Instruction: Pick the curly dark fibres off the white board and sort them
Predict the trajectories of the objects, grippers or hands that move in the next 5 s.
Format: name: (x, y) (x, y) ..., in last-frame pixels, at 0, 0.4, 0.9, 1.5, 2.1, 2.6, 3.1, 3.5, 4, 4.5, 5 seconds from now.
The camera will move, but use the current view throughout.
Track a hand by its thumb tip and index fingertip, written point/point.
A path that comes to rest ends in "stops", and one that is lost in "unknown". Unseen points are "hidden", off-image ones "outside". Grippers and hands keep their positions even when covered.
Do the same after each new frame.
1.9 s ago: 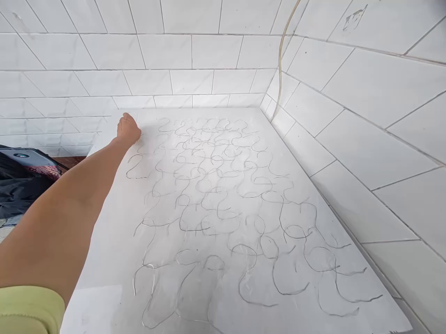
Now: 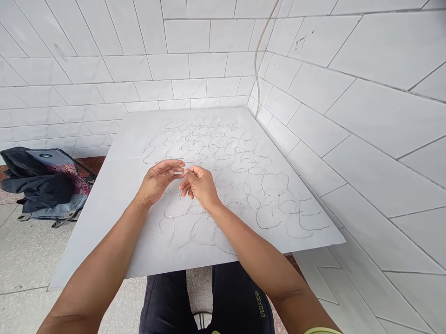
left hand: (178, 172)/(182, 165) (177, 163)/(186, 167) (175, 163)/(185, 170) (175, 162)/(178, 181) (182, 167)/(175, 187) (188, 178)/(173, 192) (188, 174)/(177, 191) (183, 168)/(176, 188) (182, 167)/(178, 186) (170, 161)/(174, 173) (171, 174)/(177, 167)
right hand: (184, 170)/(183, 177) (188, 170)/(187, 174) (192, 176)/(189, 172) (189, 164)/(186, 175) (186, 169)/(196, 179) (189, 176)/(200, 179) (189, 167)/(201, 178) (189, 164)/(189, 174) (190, 162)/(189, 174) (182, 175)/(184, 184) (184, 173)/(186, 178)

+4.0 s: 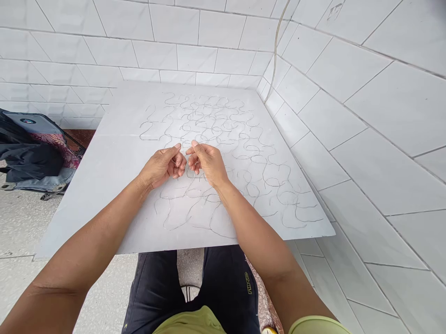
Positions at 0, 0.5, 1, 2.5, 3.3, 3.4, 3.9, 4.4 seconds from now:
thin curly wire strand: (185, 150) (177, 151) (179, 151) (180, 143) (188, 148) (187, 146) (129, 102) (131, 118)
left hand: (183, 144)/(176, 165) (169, 136)/(173, 150) (169, 152)/(176, 146) (163, 131)/(170, 143) (181, 150)/(182, 154) (174, 144)/(176, 149) (121, 98)/(119, 100) (127, 117)/(126, 119)
right hand: (192, 139)/(189, 154) (182, 154)/(183, 163) (184, 151)/(186, 158) (192, 147)/(189, 151) (198, 141)/(194, 147) (201, 140)/(196, 145) (196, 148)/(191, 151) (190, 151)/(186, 158)

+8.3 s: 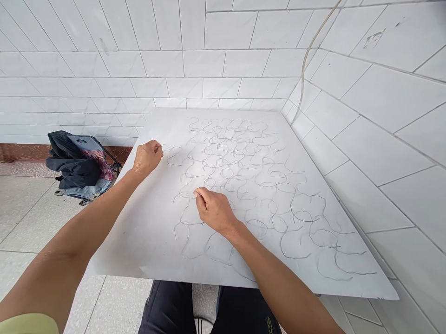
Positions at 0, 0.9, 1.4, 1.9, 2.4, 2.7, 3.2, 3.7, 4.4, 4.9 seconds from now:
thin curly wire strand: (164, 154) (217, 187) (209, 192) (204, 198) (203, 201) (200, 209) (196, 195) (202, 201) (200, 208) (205, 206)
left hand: (162, 150)/(162, 153) (202, 184)/(198, 187) (196, 196)/(196, 187) (193, 203)/(192, 194) (184, 206)/(185, 202) (177, 203)/(181, 199) (173, 196)/(174, 193) (191, 199)/(188, 199) (196, 199)/(192, 212) (198, 208)/(201, 203)
right hand: (202, 197)/(197, 203) (215, 170)/(212, 182) (210, 173)/(210, 185) (208, 177)/(208, 188) (211, 173)/(221, 192) (217, 177)/(235, 192) (218, 171)/(222, 178) (220, 169)/(208, 178) (205, 185)/(199, 191) (208, 181)/(201, 183)

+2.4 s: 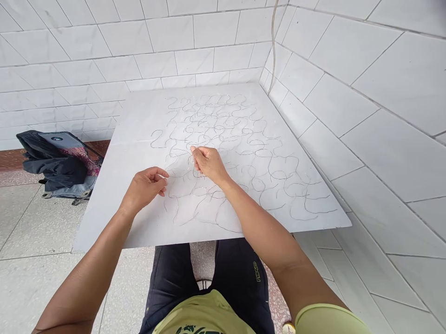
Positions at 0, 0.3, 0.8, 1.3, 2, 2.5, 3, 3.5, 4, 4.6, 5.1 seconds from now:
thin curly wire strand: (180, 170) (180, 175) (177, 166) (180, 168) (179, 172) (184, 169) (192, 172) (200, 175) stops
left hand: (169, 182)/(169, 179) (162, 180)/(165, 176) (157, 175)/(158, 172) (174, 174)/(172, 175) (178, 173)/(177, 186) (180, 179)/(183, 175) (201, 196)/(195, 191) (207, 197)/(212, 193) (214, 197)/(227, 192) (209, 202)/(210, 198) (205, 191)/(205, 191)
right hand: (188, 146)/(201, 163) (192, 147)/(212, 160) (196, 145)/(201, 151) (193, 138)/(186, 151) (182, 155)/(179, 164) (185, 152)/(180, 157) (195, 142)/(178, 151) (199, 139)/(179, 145) (201, 136)/(180, 143) (198, 138)/(177, 147) (194, 136)/(173, 150)

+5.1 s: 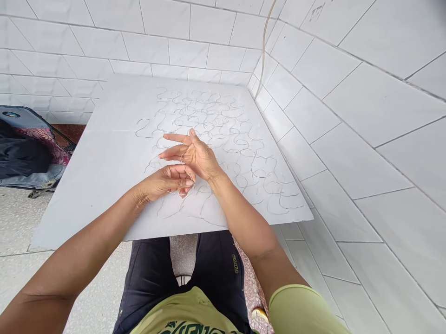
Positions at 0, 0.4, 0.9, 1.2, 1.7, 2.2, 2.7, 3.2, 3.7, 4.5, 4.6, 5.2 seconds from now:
thin curly wire strand: (189, 164) (186, 160) (181, 160) (179, 159) (173, 164) (169, 158) (171, 156) (176, 156) (177, 160) (174, 151) stops
left hand: (193, 183)/(192, 184) (187, 166)/(187, 176) (187, 164)/(184, 173) (181, 158)/(179, 171) (176, 153)/(172, 173) (170, 158)/(168, 172) (175, 151)/(172, 168) (178, 156)/(179, 168) (180, 161)/(178, 175) (173, 153)/(174, 166) (174, 153)/(175, 166) (169, 148)/(175, 164)
right hand: (186, 125)/(163, 139) (185, 132)/(180, 144) (183, 135)/(175, 152) (179, 139)/(172, 152) (172, 149)/(172, 152) (171, 156)/(166, 156) (172, 151)/(168, 152) (176, 147)/(173, 151) (176, 150)/(175, 159) (180, 142)/(173, 141) (180, 142)/(173, 143) (179, 143)/(173, 146)

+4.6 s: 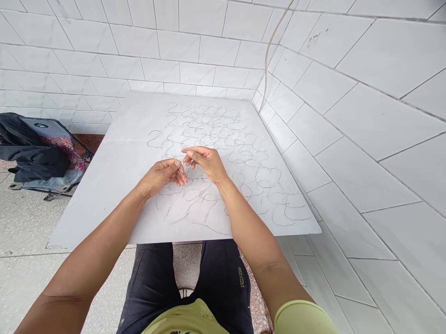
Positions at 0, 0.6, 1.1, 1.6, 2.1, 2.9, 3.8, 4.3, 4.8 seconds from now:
thin curly wire strand: (183, 161) (182, 159) (175, 156) (169, 158) (168, 157) (160, 164) (167, 158) (170, 160) (182, 161)
left hand: (183, 162)/(183, 174) (179, 157)/(183, 171) (167, 149)/(177, 155) (159, 143)/(165, 152) (159, 147)/(158, 157) (153, 144)/(153, 156) (156, 146)/(156, 158) (160, 144)/(169, 153) (183, 166)/(178, 172)
right hand: (188, 152)/(182, 153) (188, 153)/(182, 155) (181, 156)/(179, 166) (177, 162)/(174, 169) (176, 159)/(175, 166) (166, 175)/(180, 183) (172, 161)/(175, 165) (175, 161)/(175, 168) (185, 155)/(181, 158)

